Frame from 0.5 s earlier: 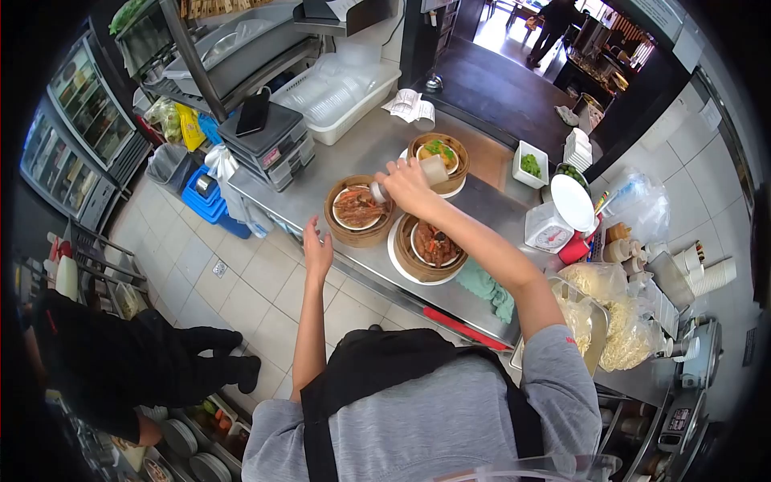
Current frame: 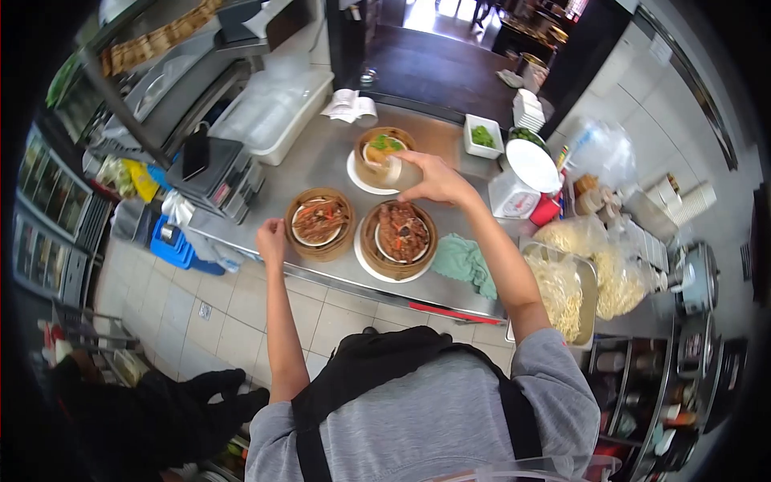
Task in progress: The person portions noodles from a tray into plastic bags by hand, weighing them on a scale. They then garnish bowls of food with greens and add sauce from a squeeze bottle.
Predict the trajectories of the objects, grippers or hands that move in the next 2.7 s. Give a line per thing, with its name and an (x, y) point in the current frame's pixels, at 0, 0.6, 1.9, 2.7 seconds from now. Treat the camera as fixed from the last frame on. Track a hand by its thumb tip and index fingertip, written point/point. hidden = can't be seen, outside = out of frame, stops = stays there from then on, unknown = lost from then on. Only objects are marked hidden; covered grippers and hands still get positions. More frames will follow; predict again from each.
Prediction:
translucent seasoning bottle with dark contents: (399, 175) (461, 228) (624, 225) (648, 206)
left hand: (280, 219)/(279, 220) (250, 286)/(252, 286) (365, 368)/(352, 371) (353, 359)/(356, 364)
right hand: (403, 201)/(393, 161) (454, 248)/(443, 223) (611, 230)/(630, 219) (643, 202)/(657, 192)

